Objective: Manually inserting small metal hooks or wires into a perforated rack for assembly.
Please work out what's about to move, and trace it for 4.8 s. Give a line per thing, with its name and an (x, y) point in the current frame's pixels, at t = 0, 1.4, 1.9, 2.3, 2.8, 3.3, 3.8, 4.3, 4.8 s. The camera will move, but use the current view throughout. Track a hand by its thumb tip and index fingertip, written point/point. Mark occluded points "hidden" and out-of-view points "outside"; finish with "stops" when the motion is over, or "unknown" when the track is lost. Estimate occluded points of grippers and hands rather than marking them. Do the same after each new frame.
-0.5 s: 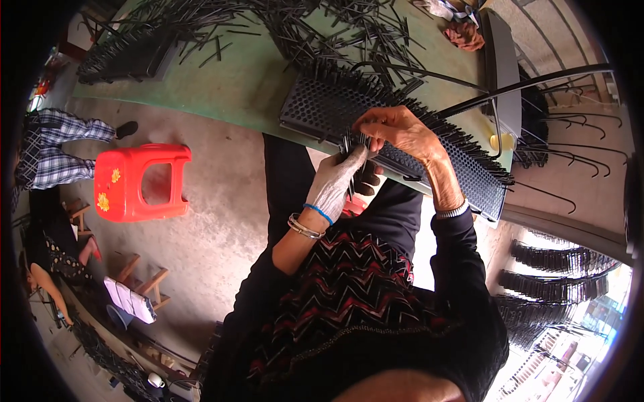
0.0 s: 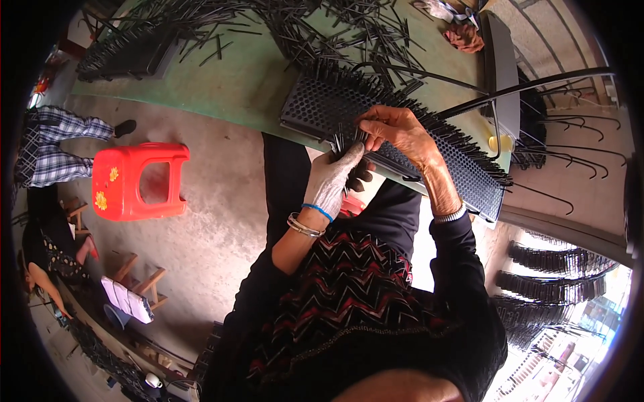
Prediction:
bundle of thin black sticks: (348, 153) (358, 173) (355, 172) (355, 172) (357, 167) (360, 166) (369, 170) (371, 148) (361, 165)
left hand: (359, 144)/(365, 154) (363, 149)/(372, 156) (357, 147)/(368, 154) (355, 146)/(369, 152) (360, 144)/(377, 153) (363, 143)/(379, 152) (375, 149)/(391, 164) (372, 145)/(383, 159) (364, 151)/(378, 161)
right hand: (363, 123)/(358, 124) (377, 74)/(376, 68) (361, 82)/(360, 72) (366, 81)/(365, 70) (362, 85)/(360, 75) (371, 90)/(374, 75) (368, 142)/(368, 139) (383, 122)/(379, 121) (396, 84)/(395, 81)

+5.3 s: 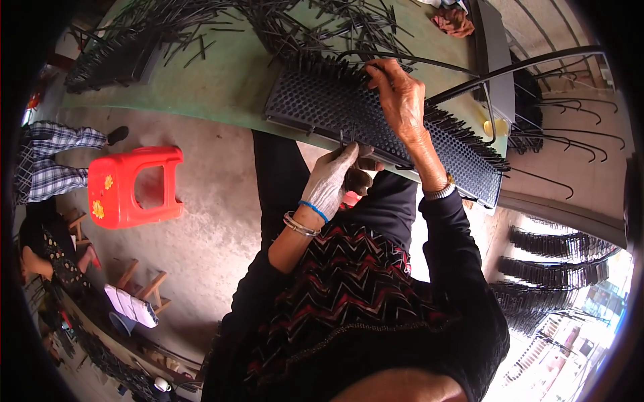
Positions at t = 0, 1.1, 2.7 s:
bundle of thin black sticks: (351, 157) (362, 164) (351, 179)
left hand: (353, 142)/(369, 151) (365, 143)/(383, 157) (341, 144)/(361, 156)
right hand: (374, 70)/(371, 64) (360, 132)/(353, 130) (365, 86)/(368, 80)

